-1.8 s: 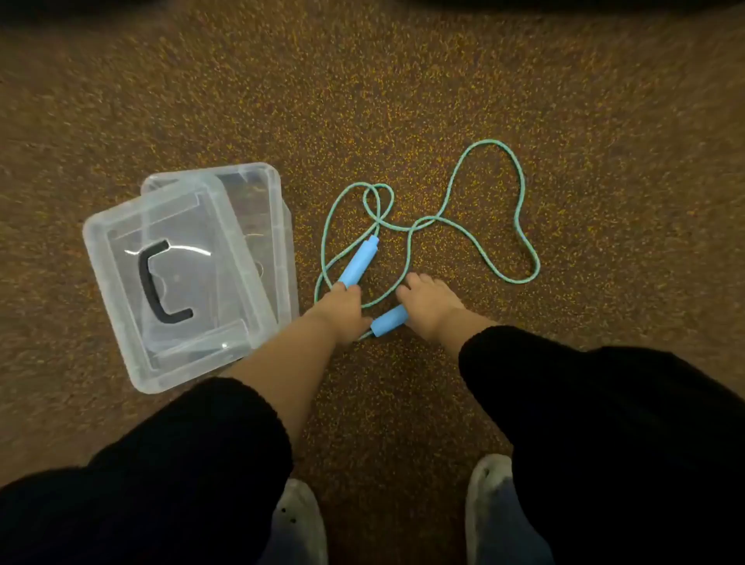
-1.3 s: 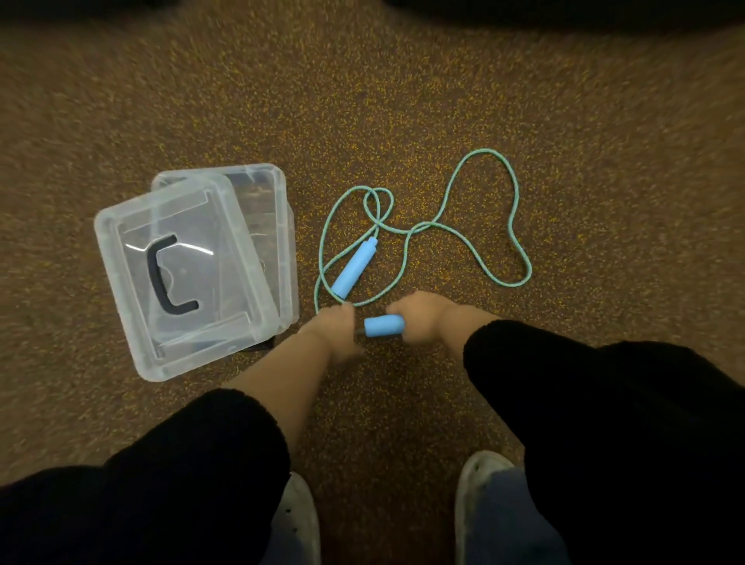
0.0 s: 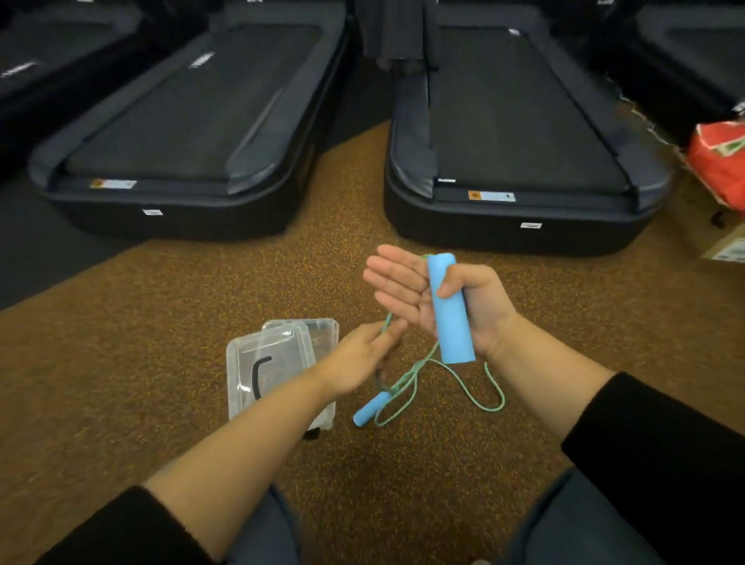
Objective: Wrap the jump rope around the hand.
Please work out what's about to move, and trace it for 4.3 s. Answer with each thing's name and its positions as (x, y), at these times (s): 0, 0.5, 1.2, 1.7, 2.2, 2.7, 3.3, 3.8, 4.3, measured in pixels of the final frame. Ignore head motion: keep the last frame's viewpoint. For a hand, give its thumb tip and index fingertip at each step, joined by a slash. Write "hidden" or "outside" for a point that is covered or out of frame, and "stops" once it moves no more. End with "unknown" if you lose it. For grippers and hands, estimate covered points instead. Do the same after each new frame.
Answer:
green jump rope with blue handles: (442, 326) (422, 339) (420, 354) (417, 347) (429, 319) (439, 324) (411, 344) (417, 351) (420, 312)
left hand: (406, 320)/(394, 350) (424, 354)/(417, 373) (411, 328)/(389, 336) (393, 288)/(378, 312) (401, 307)/(411, 324) (424, 345)/(410, 355) (398, 299)/(389, 308) (394, 296)/(390, 314) (399, 317)/(401, 327)
right hand: (431, 294)/(369, 254) (394, 310)/(367, 280) (405, 351)/(375, 347) (407, 348)/(386, 347) (417, 299)/(362, 273) (425, 312)/(377, 287) (411, 337)/(360, 338) (384, 329)/(392, 341) (422, 298)/(362, 268)

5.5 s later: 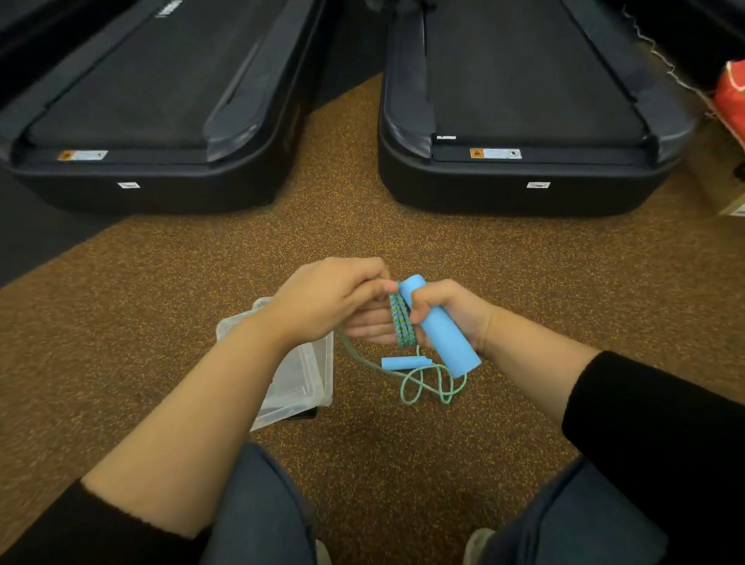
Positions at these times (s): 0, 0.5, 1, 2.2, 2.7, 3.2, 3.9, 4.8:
green jump rope with blue handles: (405, 326) (414, 302) (424, 277) (408, 320) (414, 284) (430, 269) (434, 273) (402, 313)
left hand: (396, 281)/(386, 292) (378, 280)/(375, 296) (422, 302)/(426, 318) (406, 284)/(396, 283) (389, 290)/(414, 296) (426, 297)/(433, 317) (428, 302)/(417, 306) (401, 261)/(395, 275)
right hand: (406, 331)/(356, 317) (429, 293)/(366, 276) (434, 259)/(368, 236) (421, 320)/(381, 305) (419, 270)/(352, 256) (443, 248)/(383, 229) (437, 262)/(388, 243) (418, 323)/(373, 303)

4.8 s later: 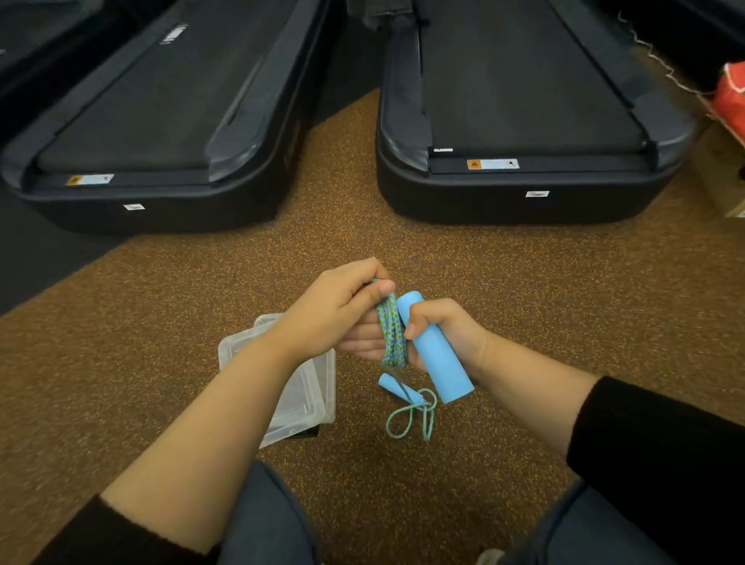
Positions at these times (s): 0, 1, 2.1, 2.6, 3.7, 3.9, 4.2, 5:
green jump rope with blue handles: (393, 335) (430, 281) (403, 338) (398, 339) (420, 297) (431, 287) (431, 289) (401, 324)
left hand: (391, 283)/(386, 296) (420, 318)/(415, 336) (396, 300)/(387, 299) (378, 287)/(375, 298) (415, 329)/(423, 344) (426, 338)/(434, 357) (427, 348)/(427, 366) (403, 338)/(384, 349)
right hand: (410, 345)/(363, 327) (443, 258)/(381, 232) (407, 341)/(364, 326) (404, 330)/(341, 325) (434, 277)/(370, 260) (445, 265)/(385, 247) (443, 270)/(390, 252) (396, 321)/(367, 321)

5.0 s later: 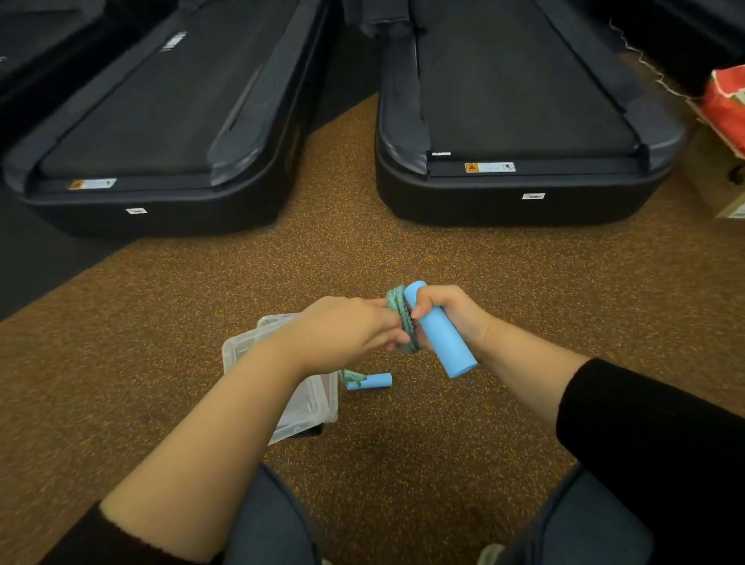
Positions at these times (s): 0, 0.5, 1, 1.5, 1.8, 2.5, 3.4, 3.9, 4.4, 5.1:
green jump rope with blue handles: (405, 320) (391, 352) (388, 356) (409, 302) (421, 289) (428, 296) (404, 355) (418, 319) (428, 287) (417, 290)
left hand: (407, 333)/(389, 344) (387, 313)/(371, 321) (380, 294)/(367, 316) (380, 320)/(394, 314) (411, 320)/(416, 340) (425, 327)/(410, 329) (378, 289)/(370, 300) (375, 277)/(374, 297) (399, 299)/(409, 309) (409, 315)/(407, 341)
right hand: (401, 317)/(372, 318) (390, 349)/(377, 347) (399, 348)/(330, 355) (426, 281)/(351, 271) (440, 268)/(372, 253) (439, 284)/(387, 270) (408, 345)/(345, 368) (428, 308)/(387, 308) (439, 281)/(367, 275) (404, 279)/(370, 269)

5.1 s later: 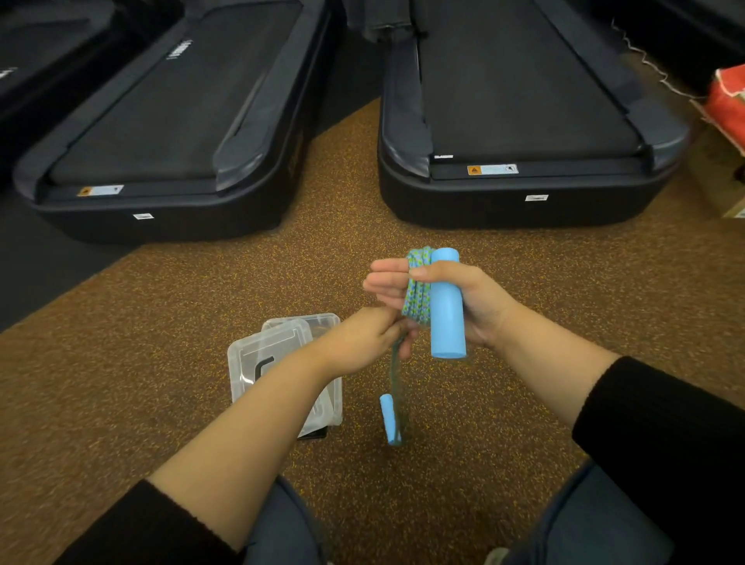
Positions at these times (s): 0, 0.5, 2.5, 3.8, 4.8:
green jump rope with blue handles: (419, 292) (426, 292) (422, 309) (437, 280) (421, 333)
left hand: (412, 318)/(410, 343) (417, 335)/(407, 341) (397, 309)/(408, 315) (434, 343)/(423, 359) (417, 319)/(400, 322)
right hand: (406, 282)/(372, 272) (431, 294)/(379, 273) (428, 296)/(366, 275) (454, 261)/(398, 241) (430, 342)/(406, 337)

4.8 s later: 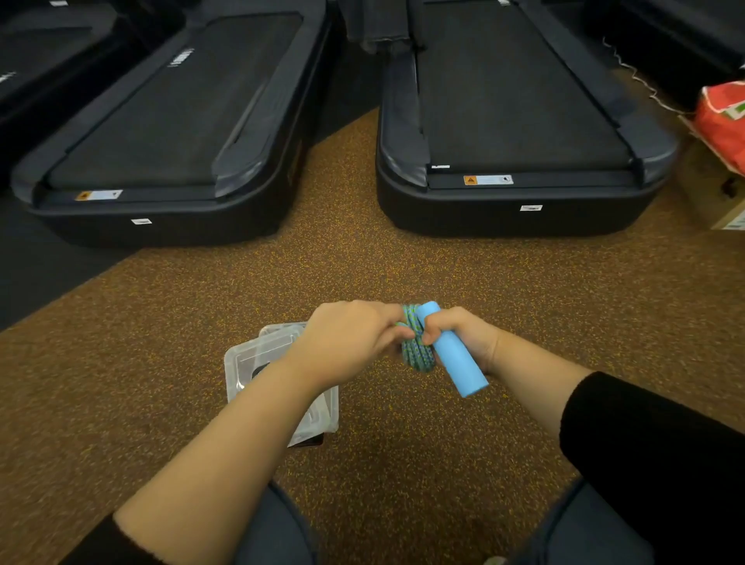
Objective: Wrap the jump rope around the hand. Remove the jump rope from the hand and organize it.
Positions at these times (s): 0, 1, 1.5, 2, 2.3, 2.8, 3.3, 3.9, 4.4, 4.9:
green jump rope with blue handles: (419, 340) (411, 352) (433, 299) (435, 295) (430, 300) (431, 300) (431, 298) (422, 303) (421, 303) (409, 309)
left hand: (415, 327)/(398, 329) (390, 327)/(392, 336) (413, 301)/(427, 307) (416, 296)/(432, 314) (400, 285)/(431, 313) (408, 296)/(413, 317) (413, 301)/(422, 307) (411, 295)/(422, 302) (411, 290)/(410, 312) (397, 292)/(411, 306)
right hand: (428, 349)/(404, 344) (416, 347)/(356, 346) unknown

